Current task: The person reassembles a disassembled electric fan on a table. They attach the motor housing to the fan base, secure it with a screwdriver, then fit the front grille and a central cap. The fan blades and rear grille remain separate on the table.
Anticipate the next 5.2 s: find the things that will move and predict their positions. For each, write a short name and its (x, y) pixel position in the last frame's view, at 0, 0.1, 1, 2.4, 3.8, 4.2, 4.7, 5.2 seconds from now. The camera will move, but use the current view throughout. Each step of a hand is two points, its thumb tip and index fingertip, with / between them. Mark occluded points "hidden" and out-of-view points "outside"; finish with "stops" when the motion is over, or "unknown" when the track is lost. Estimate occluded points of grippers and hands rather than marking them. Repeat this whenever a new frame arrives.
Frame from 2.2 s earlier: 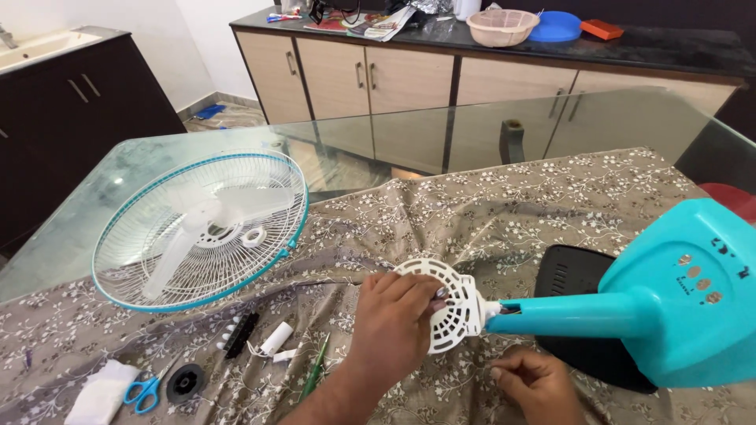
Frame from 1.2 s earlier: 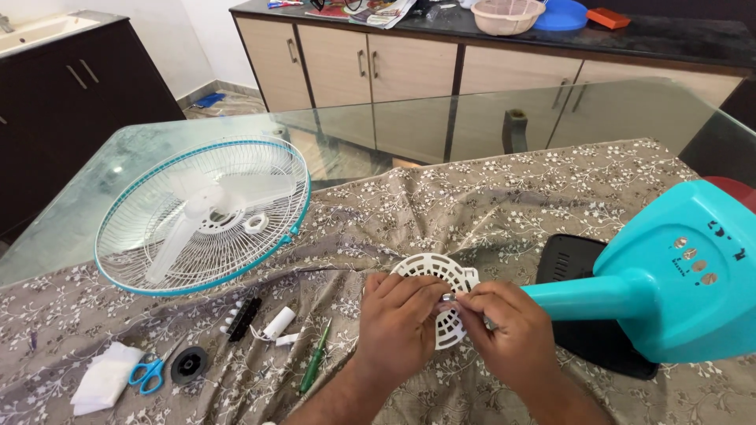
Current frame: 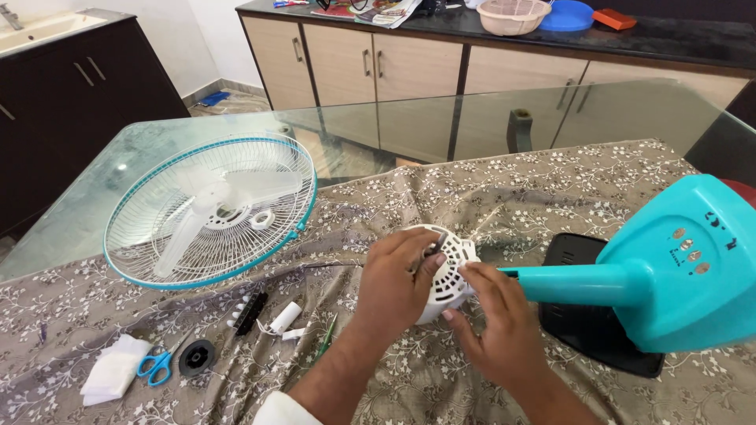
teal fan body with white motor housing: (591, 284) (588, 282) (568, 282) (597, 291) (587, 295) (590, 295) stops
green screwdriver: (327, 339) (327, 339) (320, 345) (510, 246) (474, 249) (467, 250) (480, 247) (482, 251)
left hand: (441, 258)/(435, 237) (429, 259)/(417, 233) (325, 356)/(317, 335) (455, 321)/(433, 241) (455, 325)/(406, 228) (455, 327)/(403, 231) (460, 329)/(410, 233) (461, 327)/(410, 229)
right hand: (445, 312)/(464, 269) (441, 315)/(459, 272) (434, 355)/(450, 324) (495, 256)/(563, 208) (479, 249)/(503, 214) (468, 247)/(491, 217) (478, 239)/(504, 214) (470, 244)/(505, 224)

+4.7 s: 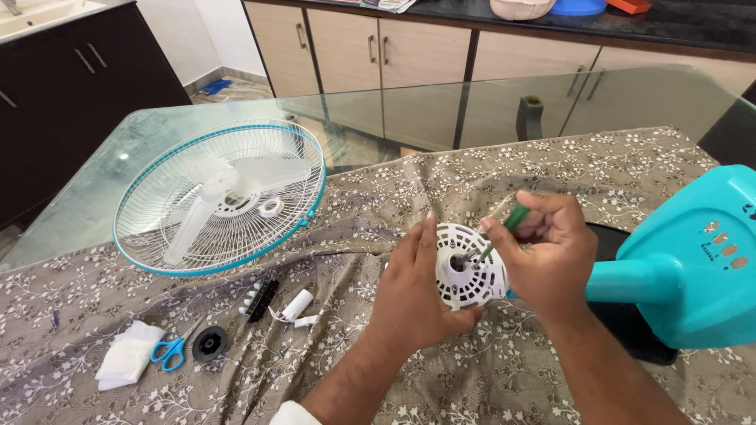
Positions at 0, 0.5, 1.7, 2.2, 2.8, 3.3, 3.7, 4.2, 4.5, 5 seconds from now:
green screwdriver: (506, 229) (509, 232) (508, 227) (502, 224) (484, 227) (496, 229) (520, 224) (484, 201) (477, 198) (472, 198)
right hand: (494, 224)/(521, 198) (487, 228)/(524, 208) (492, 229)/(522, 202) (499, 225)/(512, 200) (484, 230)/(491, 206) (497, 233)/(511, 210) (516, 222)/(548, 194) (485, 202)/(497, 168) (484, 195)/(486, 161) (477, 200)/(474, 167)

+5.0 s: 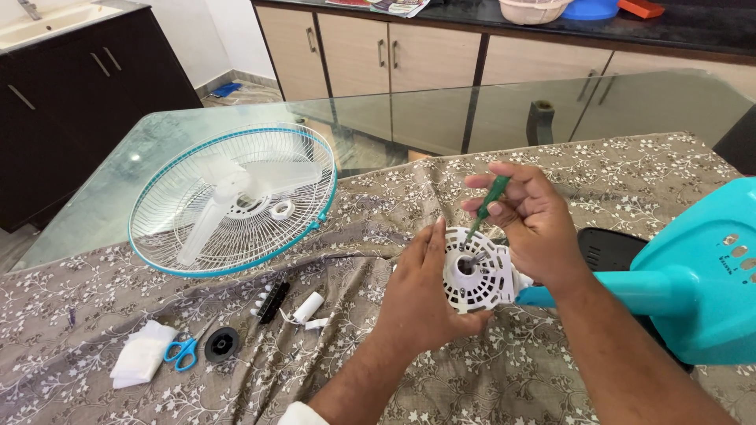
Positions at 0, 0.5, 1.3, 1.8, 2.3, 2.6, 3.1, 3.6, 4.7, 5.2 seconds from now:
teal fan body with white motor housing: (624, 292) (620, 294) (616, 297) (616, 293) (612, 291) (604, 291) (602, 291) (605, 291) stops
green screwdriver: (487, 204) (481, 211) (476, 208) (475, 206) (473, 209) (484, 203) (483, 206) (484, 212) (491, 260) (486, 262)
right hand: (492, 206)/(490, 173) (472, 205)/(491, 182) (471, 205)/(489, 177) (479, 215)/(478, 175) (469, 215)/(478, 183) (477, 205)/(497, 167) (474, 207)/(492, 169) (469, 217)/(492, 193) (495, 265)/(513, 241) (490, 270)/(506, 249)

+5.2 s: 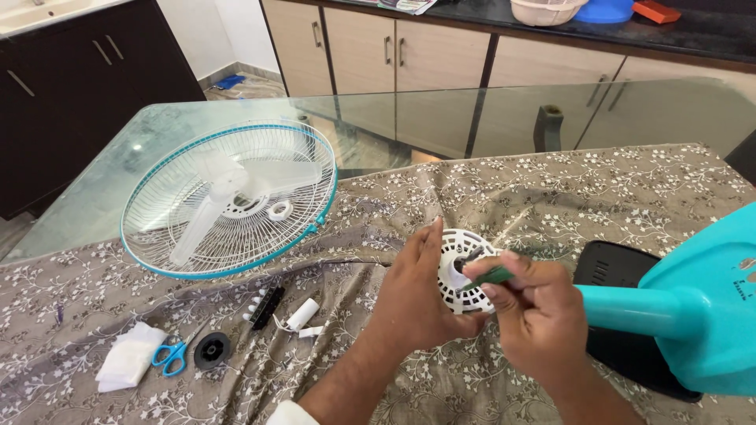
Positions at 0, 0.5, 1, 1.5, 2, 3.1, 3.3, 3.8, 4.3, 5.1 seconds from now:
teal fan body with white motor housing: (612, 308) (642, 312) (630, 311) (627, 310) (622, 309) (631, 312) (674, 317) (612, 311) (601, 307) (542, 242)
green screwdriver: (486, 277) (543, 246) (527, 236) (520, 240) (519, 246) (537, 254) (588, 299) (598, 378) (591, 365) (531, 300)
left hand: (479, 322)/(430, 220) (483, 322)/(429, 219) (483, 324)/(431, 219) (483, 323)/(433, 220) (481, 324)/(431, 219) (482, 329)/(431, 222) (490, 331)/(420, 230) (432, 305)/(416, 303) (416, 306)/(385, 295) (373, 274)/(364, 254)
right hand: (489, 285)/(507, 265) (539, 248)/(579, 216) (517, 245)/(559, 199) (505, 244)/(535, 216) (503, 242)/(540, 217) (519, 247)/(565, 219) (589, 281)/(604, 257) (636, 313)/(592, 326) (606, 302)/(588, 316) (531, 250)/(526, 256)

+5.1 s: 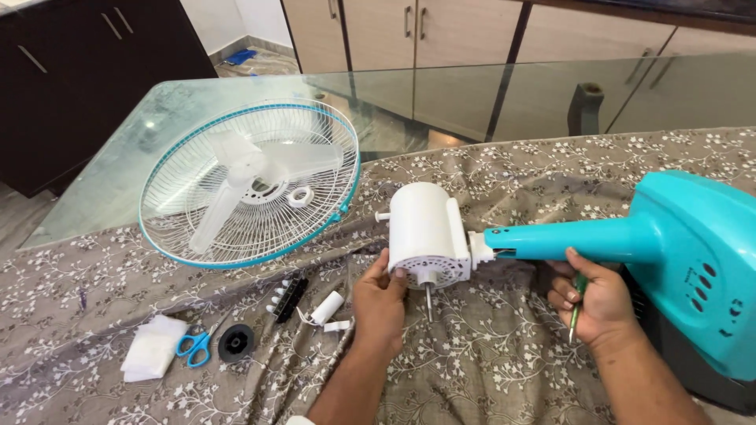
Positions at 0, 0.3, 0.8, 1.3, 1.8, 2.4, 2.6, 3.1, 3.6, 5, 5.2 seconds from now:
teal fan body with white motor housing: (585, 240) (593, 250) (602, 249) stops
green screwdriver: (576, 305) (584, 330) (505, 382) (300, 313) (267, 324) stops
white wire grille holding fan blades and nut: (253, 183) (253, 183) (253, 183) (253, 183) (253, 183) (251, 187) (250, 184) (238, 184) (288, 139) (563, 149) (563, 149)
left hand: (402, 270)/(391, 248) (400, 278)/(387, 258) (503, 401)/(486, 369) (295, 330)/(291, 320) (264, 315)/(238, 305) (234, 241)/(245, 252) (238, 244)/(247, 253) (221, 227)/(211, 241) (275, 222)/(258, 229) (508, 178)/(505, 177) (405, 204)/(396, 198)
right hand: (572, 249)/(567, 255) (573, 274)/(566, 275) (539, 332)/(518, 342) (505, 352)/(520, 315) (513, 351)/(527, 328) (515, 351)/(527, 328) (513, 349)/(525, 326) (512, 347)/(524, 326) (513, 347)/(525, 325) (527, 344)/(539, 338) (522, 351)/(535, 343)

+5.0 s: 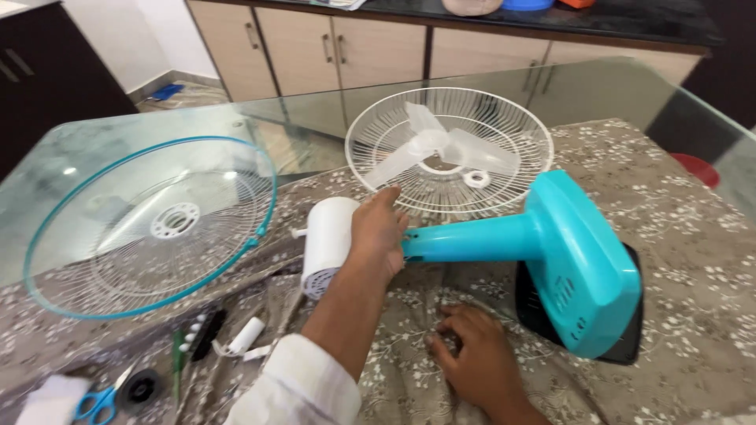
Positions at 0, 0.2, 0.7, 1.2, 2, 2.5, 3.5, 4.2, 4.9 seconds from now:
teal-rimmed wire fan grille: (174, 221) (174, 221) (169, 222) (170, 223) (316, 158) (343, 185) (184, 229) (160, 281) (161, 283)
left hand: (396, 187)/(398, 186) (302, 224)/(296, 220) (155, 286)/(170, 295) (173, 293)/(182, 301) (311, 323)/(297, 309) (336, 354)/(315, 332) (173, 382)/(181, 349) (142, 377)/(166, 379) (331, 339)/(350, 310)
right hand: (433, 341)/(444, 332) (428, 348)/(440, 338) (428, 349)/(442, 337) (430, 348)/(440, 335) (443, 295)/(437, 277) (441, 313)/(444, 288) (430, 327)/(422, 314) (425, 336)/(419, 328) (537, 364)/(585, 360)

